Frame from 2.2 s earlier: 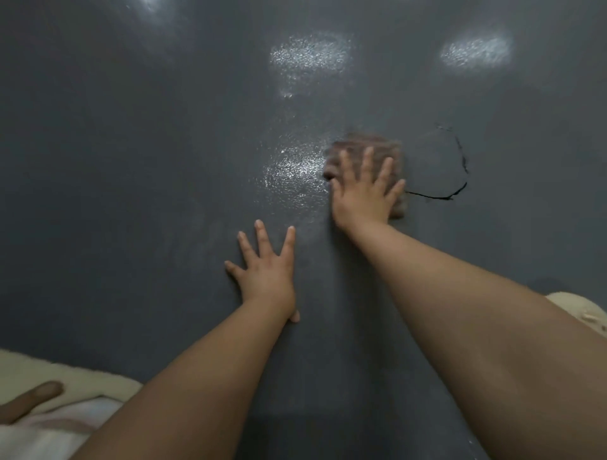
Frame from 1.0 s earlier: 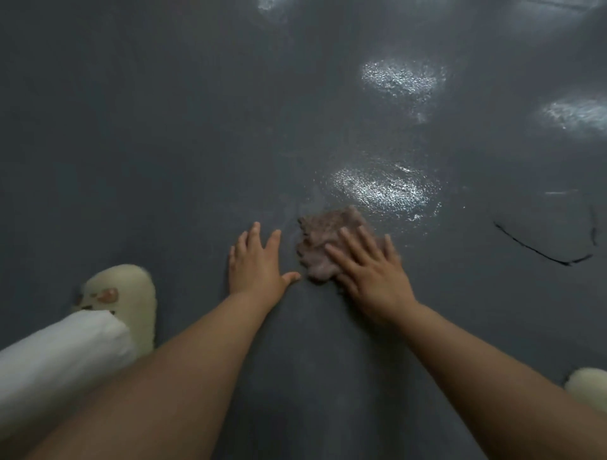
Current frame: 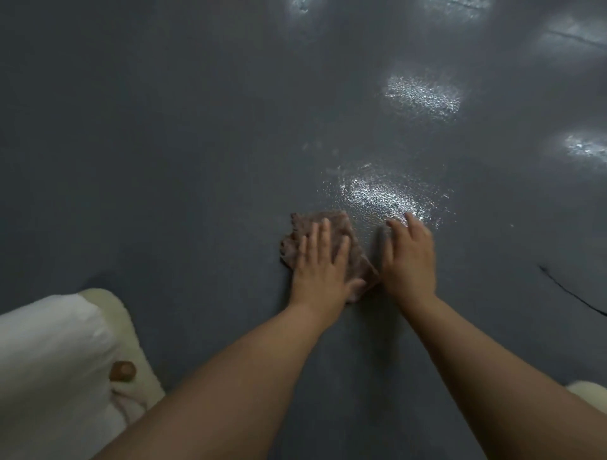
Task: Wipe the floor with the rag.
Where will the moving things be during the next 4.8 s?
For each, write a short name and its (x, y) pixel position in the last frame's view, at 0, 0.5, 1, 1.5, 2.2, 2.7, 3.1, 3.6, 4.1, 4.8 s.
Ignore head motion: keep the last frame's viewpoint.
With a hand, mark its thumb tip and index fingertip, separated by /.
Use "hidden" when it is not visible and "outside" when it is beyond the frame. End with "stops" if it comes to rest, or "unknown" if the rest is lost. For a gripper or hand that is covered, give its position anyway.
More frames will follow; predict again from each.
brown cloth rag: (326, 254) (252, 195) (331, 165) (233, 186) (232, 211) (261, 255) (275, 200) (303, 131) (133, 188) (167, 214)
left hand: (356, 285)/(336, 239) (295, 200)/(263, 168) (367, 185)/(368, 153) (272, 187)/(256, 159) (262, 228)/(255, 192) (298, 291)/(301, 263) (315, 228)/(319, 196) (337, 145)/(335, 117) (170, 184)/(147, 165) (201, 221)/(189, 190)
right hand: (388, 239)/(389, 225) (387, 240)/(394, 221) (386, 239)/(395, 221) (389, 236)/(392, 218) (320, 233)/(328, 206) (298, 238)/(297, 218) (322, 219)/(333, 197) (331, 204)/(344, 177) (301, 235)/(308, 207) (278, 253)/(289, 222)

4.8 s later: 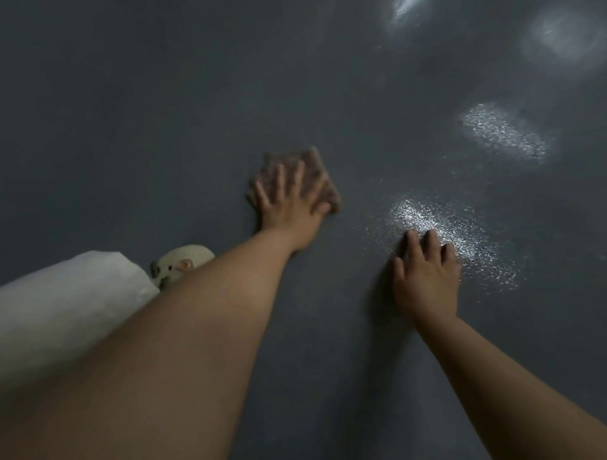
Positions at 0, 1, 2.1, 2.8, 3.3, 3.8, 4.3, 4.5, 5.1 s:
brown cloth rag: (294, 186) (201, 233) (277, 312) outside (389, 397) (387, 351) (557, 366) (506, 311) (534, 277)
left hand: (325, 201)/(320, 169) (236, 216)/(210, 200) (324, 319)/(301, 285) outside/(423, 420) (398, 457)/(396, 382) (355, 374)/(351, 329) (387, 405)/(374, 328) stops
right hand: (397, 255)/(412, 226) (389, 283)/(394, 249) (408, 330)/(408, 292) outside outside/(459, 421) (353, 369)/(355, 322) (523, 345)/(560, 330) (470, 288)/(506, 270) (513, 271)/(535, 245)

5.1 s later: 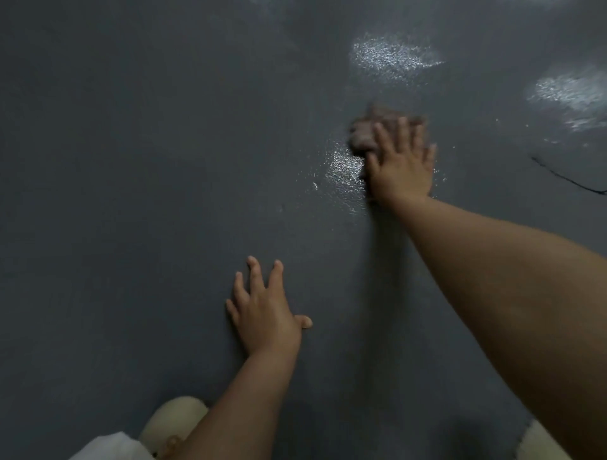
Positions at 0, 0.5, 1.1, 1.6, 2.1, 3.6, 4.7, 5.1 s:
brown cloth rag: (389, 150) (348, 196) (481, 248) (367, 288) (554, 316) outside (551, 322) (411, 308)
left hand: (308, 312)/(272, 253) (308, 312)/(272, 252) (306, 312)/(271, 254) (306, 314)/(271, 255) (415, 347)/(420, 282) (488, 382)/(507, 304) (396, 405)/(382, 315) (377, 391)/(351, 319)
right hand: (370, 152)/(380, 123) (316, 211)/(321, 180) (450, 257)/(467, 229) (346, 318)/(346, 286) (514, 309)/(545, 288) outside (520, 325)/(542, 295) (380, 326)/(379, 289)

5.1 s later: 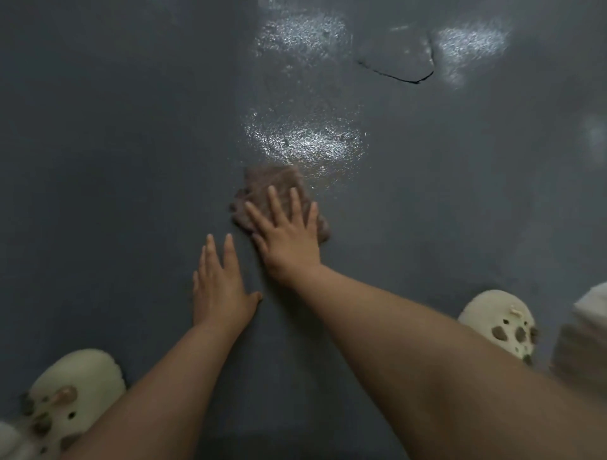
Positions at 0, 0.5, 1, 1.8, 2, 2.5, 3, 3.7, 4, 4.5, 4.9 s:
brown cloth rag: (278, 209) (433, 264) (309, 260) (203, 280) (192, 273) (134, 292) (140, 194) (88, 317) (77, 305) outside outside
left hand: (262, 287)/(221, 228) (269, 327)/(242, 256) (258, 338)/(223, 270) (187, 341)/(117, 304) (175, 345)/(113, 307) (113, 340)/(33, 297) (96, 347)/(23, 296) (70, 358)/outside (46, 373)/outside outside (43, 291)/outside
right hand: (252, 230)/(248, 200) (409, 266)/(431, 247) (275, 272)/(288, 240) (183, 318)/(181, 286) (185, 301)/(181, 272) (114, 338)/(116, 306) (119, 212)/(120, 178) (64, 358)/(76, 324) (39, 332)/(56, 290) outside (58, 297)/(69, 264)

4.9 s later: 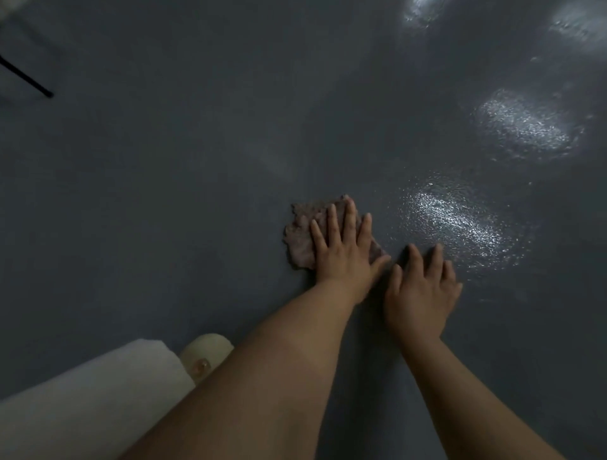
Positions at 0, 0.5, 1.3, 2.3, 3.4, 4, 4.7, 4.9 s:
brown cloth rag: (330, 239) (255, 209) (271, 229) (252, 243) (431, 364) (522, 376) (603, 435) (512, 426)
left hand: (387, 252)/(366, 208) (299, 202)/(259, 170) (307, 248)/(287, 202) (293, 233)/(256, 207) (398, 354)/(386, 301) (409, 418)/(400, 319) stops
right hand: (399, 267)/(414, 245) (396, 274)/(413, 244) (403, 274)/(413, 243) (415, 271)/(418, 243) (390, 377)/(399, 336) (474, 359)/(506, 334) (564, 424)/(585, 391) (459, 422)/(482, 393)

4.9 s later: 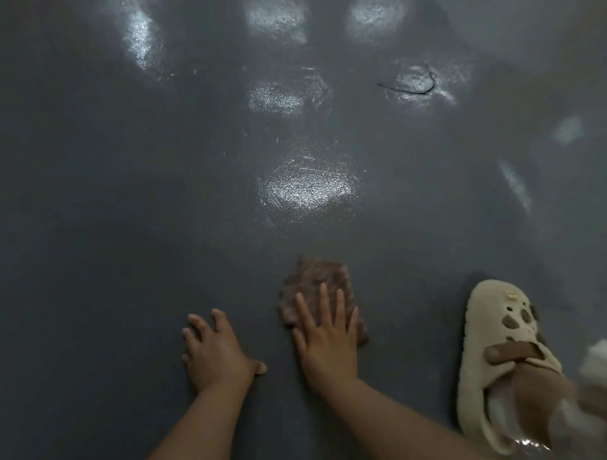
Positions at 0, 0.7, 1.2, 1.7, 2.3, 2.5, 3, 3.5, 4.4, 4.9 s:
brown cloth rag: (322, 302) (388, 298) (430, 384) (394, 305) (427, 270) (439, 261) (382, 251) (494, 365) (504, 242) (509, 214)
left hand: (266, 360)/(209, 304) (286, 365)/(249, 301) (371, 448)/(351, 344) (351, 372)/(339, 307) (361, 363)/(324, 290) (361, 360)/(325, 289) (364, 361)/(325, 289) (362, 361)/(326, 289) (451, 341)/(443, 270) (451, 342)/(443, 270)
right hand: (292, 331)/(298, 299) (359, 329)/(357, 295) (451, 431)/(441, 366) (391, 335)/(396, 292) (405, 278)/(405, 248) (408, 253)/(426, 229) (362, 261)/(359, 231) (460, 350)/(473, 334) (478, 239)/(486, 218) (489, 213)/(495, 192)

